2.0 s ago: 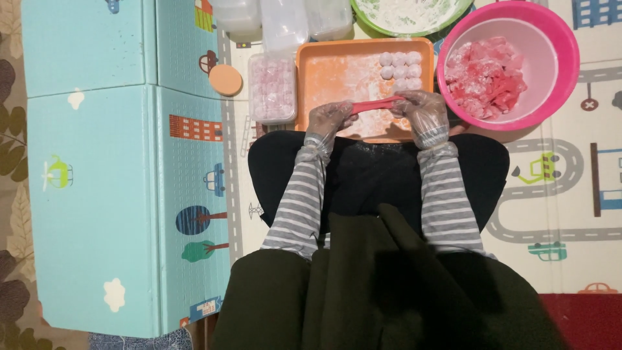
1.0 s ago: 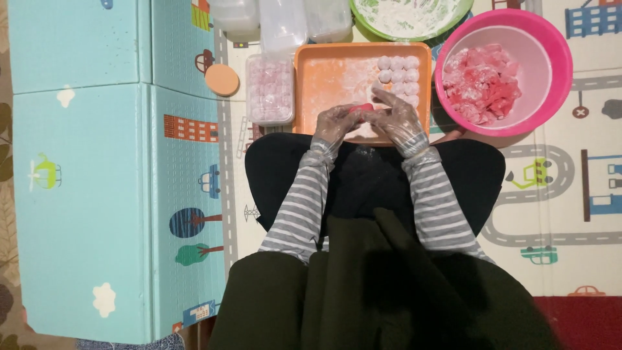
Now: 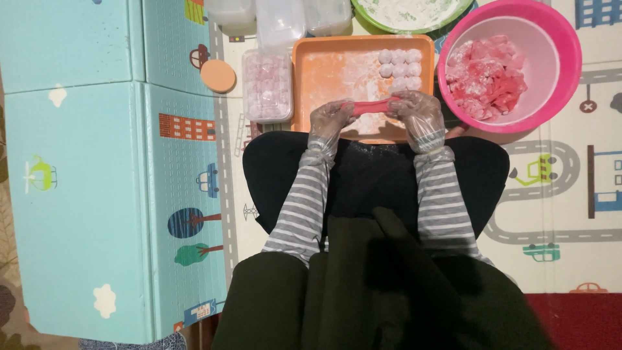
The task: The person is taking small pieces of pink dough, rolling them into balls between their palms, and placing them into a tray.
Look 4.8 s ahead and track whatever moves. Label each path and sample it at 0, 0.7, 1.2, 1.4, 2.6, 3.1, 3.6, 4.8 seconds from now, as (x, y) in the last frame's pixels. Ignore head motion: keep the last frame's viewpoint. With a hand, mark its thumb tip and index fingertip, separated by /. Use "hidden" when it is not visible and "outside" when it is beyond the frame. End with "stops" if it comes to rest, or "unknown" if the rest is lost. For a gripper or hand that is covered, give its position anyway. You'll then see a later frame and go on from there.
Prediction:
small piece of pink dough: (371, 107) (371, 102) (359, 98) (363, 104) (376, 104) (365, 102) (369, 103) (383, 108)
left hand: (354, 103)/(348, 102) (349, 101)/(345, 101) (361, 102)/(353, 95) (362, 104)/(357, 97) (353, 100)/(346, 100) (367, 91)/(364, 97) (374, 106)/(366, 97) (361, 107)/(357, 103)
right hand: (396, 108)/(395, 90) (395, 103)/(394, 88) (370, 108)/(373, 88) (370, 111)/(382, 83) (400, 98)/(405, 86) (369, 108)/(370, 92) (367, 109)/(372, 91) (398, 107)/(403, 96)

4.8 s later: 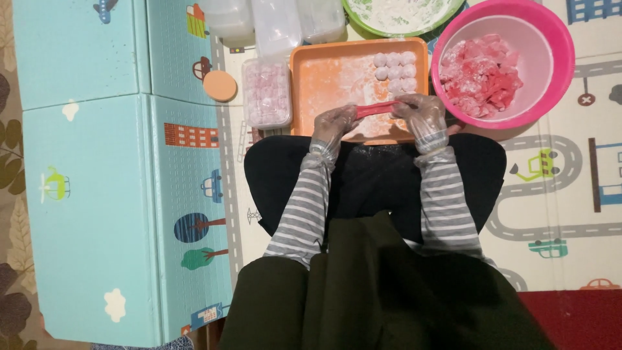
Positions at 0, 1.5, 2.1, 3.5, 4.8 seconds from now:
small piece of pink dough: (375, 109) (373, 109) (377, 106) (372, 111) (360, 105)
right hand: (390, 107)/(395, 96) (386, 110)/(391, 98) (399, 109)/(405, 93) (384, 104)/(388, 95) (374, 123)/(379, 87)

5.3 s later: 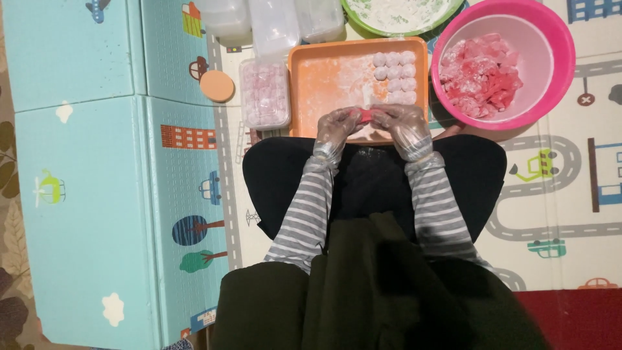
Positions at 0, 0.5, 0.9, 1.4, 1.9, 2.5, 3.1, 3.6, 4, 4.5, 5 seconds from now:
small piece of pink dough: (365, 116) (377, 112) (376, 106) (360, 110) (363, 114) (368, 118) (370, 115) (360, 113) (363, 117) (370, 113) (377, 110)
right hand: (373, 114)/(375, 103) (400, 104)/(404, 97) (390, 106)/(394, 93) (369, 126)/(371, 96) (354, 121)/(359, 106) (376, 115)/(382, 105) (385, 112)/(392, 102) (370, 124)/(371, 100) (360, 119)/(365, 105) (383, 109)/(387, 98) (395, 104)/(402, 92)

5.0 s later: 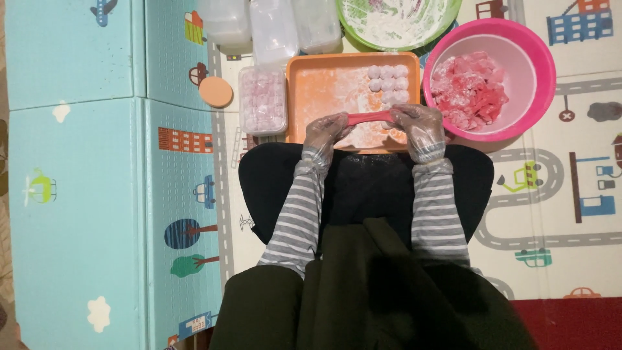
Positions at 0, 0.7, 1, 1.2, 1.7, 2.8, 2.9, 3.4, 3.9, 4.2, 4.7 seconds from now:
small piece of pink dough: (370, 117) (353, 115) (358, 120) (360, 124) (367, 123) (354, 116) (355, 122) (356, 122) (369, 120) (372, 120) (359, 109)
left hand: (347, 116)/(344, 113) (353, 117)/(347, 111) (354, 121)/(350, 114) (353, 121)/(351, 116) (351, 121)/(346, 118) (352, 119)/(348, 116) (353, 123)/(348, 116) (349, 123)/(344, 116) (346, 122)/(340, 115) (344, 121)/(339, 115) (360, 114)/(354, 111)
right hand: (388, 111)/(394, 101) (362, 117)/(371, 99) (349, 123)/(355, 110) (359, 125)/(365, 112) (383, 121)/(389, 109) (362, 130)/(360, 108) (362, 121)/(368, 104) (360, 121)/(363, 111) (384, 118)/(387, 105) (394, 116)/(395, 104) (364, 133)/(360, 105)

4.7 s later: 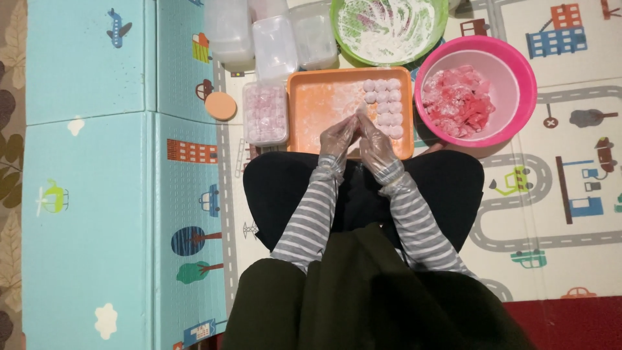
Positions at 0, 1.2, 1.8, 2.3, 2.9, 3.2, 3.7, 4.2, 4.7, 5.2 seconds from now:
small piece of pink dough: (358, 115) (370, 125) (374, 121) (356, 121) (350, 132) (348, 135) (346, 140) (347, 136) (349, 134) (352, 132)
left hand: (359, 119)/(354, 117) (361, 124)/(354, 116) (352, 122)/(346, 117) (363, 126)/(353, 116) (324, 120)/(356, 114) (319, 124)/(358, 116) (311, 129)/(353, 114) (313, 133)/(354, 117) (315, 125)/(354, 111) (307, 124)/(352, 107)
right hand: (364, 136)/(359, 110) (379, 123)/(384, 112) (394, 119)/(398, 109) (365, 131)/(369, 108) (352, 141)/(352, 122) (339, 146)/(339, 127) (339, 176)/(348, 136) (342, 162)/(349, 123) (323, 160)/(326, 131) (344, 166)/(355, 123)

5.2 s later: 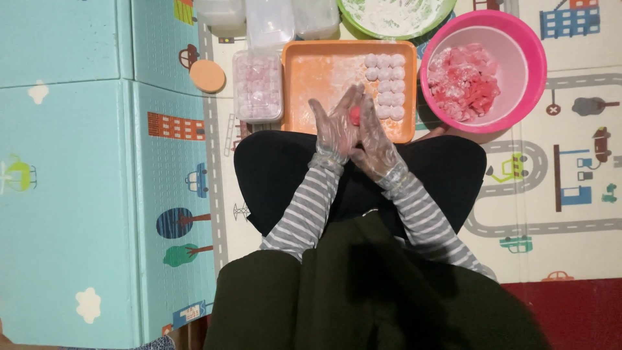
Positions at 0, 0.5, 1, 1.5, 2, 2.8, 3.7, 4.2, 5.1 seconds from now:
left hand: (305, 104)/(355, 86) (364, 131)/(369, 101) (302, 102)/(347, 84) (311, 105)/(356, 83) (303, 103)/(359, 86) (306, 102)/(354, 84) (307, 106)/(353, 85) (311, 102)/(356, 88) (314, 105)/(358, 91)
right hand: (345, 153)/(359, 105) (333, 131)/(339, 95) (336, 173)/(342, 127) (345, 120)/(355, 89) (351, 157)/(354, 116) (342, 138)/(360, 98) (345, 149)/(360, 101) (323, 110)/(358, 93) (320, 119)/(354, 97)

